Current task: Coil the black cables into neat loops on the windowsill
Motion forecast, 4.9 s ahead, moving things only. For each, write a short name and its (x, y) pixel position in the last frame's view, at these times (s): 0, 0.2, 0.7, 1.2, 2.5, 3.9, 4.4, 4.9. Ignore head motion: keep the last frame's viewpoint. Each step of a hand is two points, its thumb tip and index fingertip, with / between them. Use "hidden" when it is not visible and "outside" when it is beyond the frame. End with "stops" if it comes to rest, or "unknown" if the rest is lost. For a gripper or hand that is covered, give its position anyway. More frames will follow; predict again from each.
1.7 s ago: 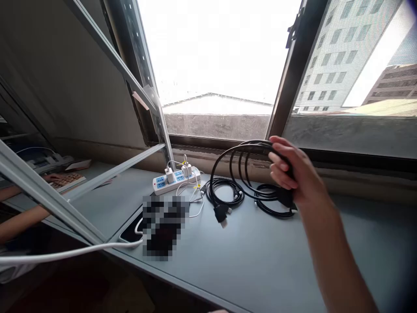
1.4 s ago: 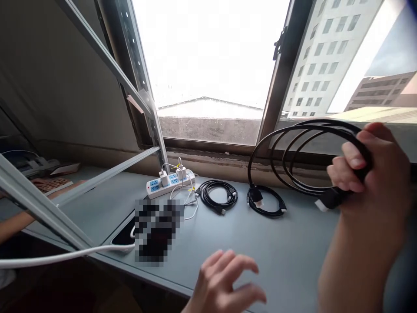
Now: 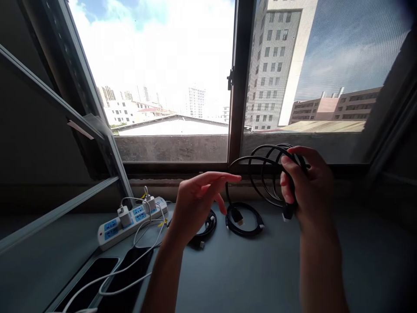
black HDMI cable: (270, 177) (274, 177) (281, 179) (275, 179) stops
left hand: (227, 180)/(239, 180) (237, 189)/(237, 192) (231, 189)/(239, 188) (237, 203)/(228, 211) (252, 218)/(216, 226) (262, 205)/(273, 212) (262, 206)/(280, 204) (273, 218)/(265, 167)
right hand: (282, 156)/(284, 155) (286, 155)/(288, 154) (294, 156)/(296, 155) (284, 159)/(288, 156) (279, 160)/(283, 156) (280, 159)/(284, 155) (278, 160)/(282, 155) (276, 159)/(279, 153)

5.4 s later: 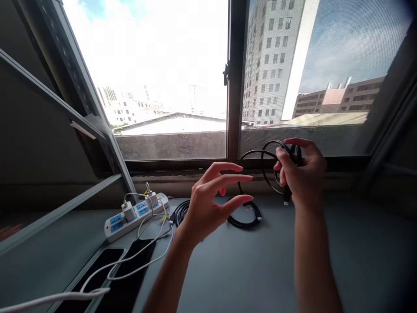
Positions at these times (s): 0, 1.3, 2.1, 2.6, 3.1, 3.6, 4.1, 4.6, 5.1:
black HDMI cable: (272, 169) (271, 171) (268, 172) (269, 172) (269, 172) (269, 172) (268, 172) (267, 172) (265, 176)
left hand: (251, 198)/(254, 181) (233, 181)/(256, 185) (235, 182)/(242, 181) (236, 192)/(246, 182) (251, 199)/(241, 168) (250, 192)/(249, 176) (220, 174)/(224, 195) (241, 188)/(213, 225) (252, 199)/(225, 223)
right hand: (277, 149)/(282, 144) (276, 149)/(282, 144) (272, 151)/(277, 145) (273, 151)/(278, 145) (272, 152)/(278, 145) (273, 152)/(278, 145) (272, 151)/(277, 146) (271, 151)/(277, 145) (266, 155)/(271, 147)

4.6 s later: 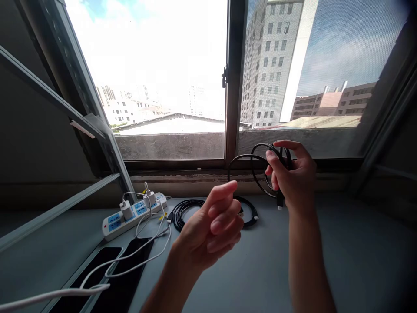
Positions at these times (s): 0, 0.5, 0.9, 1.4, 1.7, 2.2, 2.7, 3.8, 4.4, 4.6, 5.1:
black HDMI cable: (263, 172) (260, 175) (253, 182) (239, 187) (228, 193) (227, 206) (239, 207) (226, 219) (221, 244) (212, 234) (218, 240)
left hand: (235, 185)/(210, 221) (247, 196)/(221, 219) (257, 192)/(229, 225) (228, 193)/(219, 169) (216, 184)/(211, 171) (215, 182)/(213, 164) (214, 184)/(213, 155) (228, 193)/(220, 162) (223, 195)/(222, 159) (221, 194)/(221, 172) (222, 196)/(223, 175)
right hand: (266, 151)/(272, 146) (261, 155)/(266, 148) (247, 166)/(255, 152) (231, 182)/(238, 156) (229, 174)/(225, 164) (224, 195)/(225, 163) (239, 177)/(242, 156) (241, 178)/(232, 160) (272, 172)/(246, 142) (276, 173)/(268, 125) (262, 209)/(277, 131)

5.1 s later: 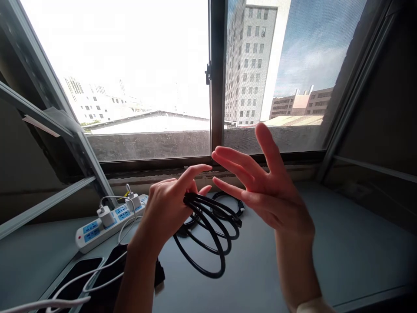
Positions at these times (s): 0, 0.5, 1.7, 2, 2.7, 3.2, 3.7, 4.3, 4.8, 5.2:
black HDMI cable: (207, 232) (209, 231) (219, 237) (233, 254) (216, 244) (219, 243) (205, 211) (205, 191) (204, 184) (208, 200)
left hand: (210, 190)/(210, 170) (211, 189)/(212, 170) (219, 193)/(215, 183) (235, 208)/(247, 192) (217, 199)/(219, 176) (218, 195)/(217, 173) (194, 183)/(198, 164) (193, 174)/(186, 165) (196, 180)/(186, 171) (202, 171)/(191, 166)
right hand: (247, 197)/(256, 125) (252, 196)/(280, 118) (346, 178)/(268, 122) (380, 191)/(276, 123) (282, 144)/(267, 187) (261, 146)/(273, 188) (198, 183)/(207, 207) (230, 154)/(220, 155) (224, 166)/(214, 150) (208, 186)/(196, 184)

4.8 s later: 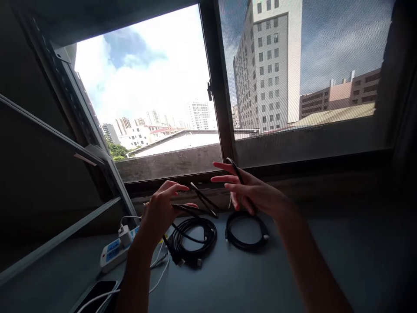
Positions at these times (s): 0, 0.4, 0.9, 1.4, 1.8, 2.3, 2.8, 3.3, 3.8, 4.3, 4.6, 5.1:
black HDMI cable: (205, 207) (206, 230) (219, 203) (216, 218) (223, 206) (230, 196) (235, 219) (240, 205) (222, 214) (225, 216) (229, 223) (232, 222)
left hand: (198, 201)/(189, 191) (197, 193)/(189, 187) (207, 205)/(199, 179) (201, 197)/(199, 171) (207, 178)/(203, 162) (199, 183)/(191, 173) (221, 209)/(224, 192) (228, 199)/(230, 177) (216, 185)/(208, 170) (212, 185)/(209, 170) (219, 188)/(219, 175) (221, 195)/(211, 172)
right hand: (224, 186)/(215, 167) (200, 213)/(192, 208) (243, 161)/(238, 153) (206, 199)/(204, 200) (223, 190)/(219, 192) (320, 135)/(284, 152) (281, 147)/(265, 160) (283, 158)/(247, 156) (253, 168)/(250, 189) (237, 182)/(229, 170) (218, 193)/(211, 191) (229, 187)/(222, 173)

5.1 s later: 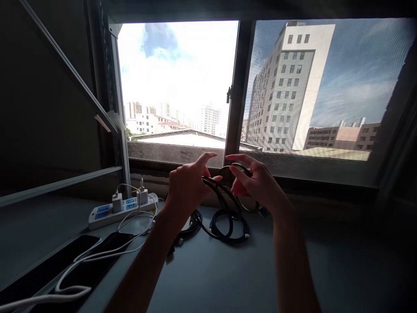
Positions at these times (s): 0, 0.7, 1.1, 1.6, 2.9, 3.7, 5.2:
black HDMI cable: (223, 200) (224, 190) (214, 169) (212, 158) (226, 185) (229, 216) (235, 223)
left hand: (219, 176)/(216, 155) (212, 170)/(213, 168) (203, 154)/(184, 179) (191, 155)/(177, 178) (215, 170)/(192, 181) (217, 205)/(216, 203) (225, 233)/(228, 226)
right hand: (229, 169)/(225, 159) (230, 177)/(220, 154) (232, 160)/(231, 153) (225, 158)/(224, 159) (234, 159)/(230, 147) (232, 200)/(230, 197) (242, 207)/(241, 198)

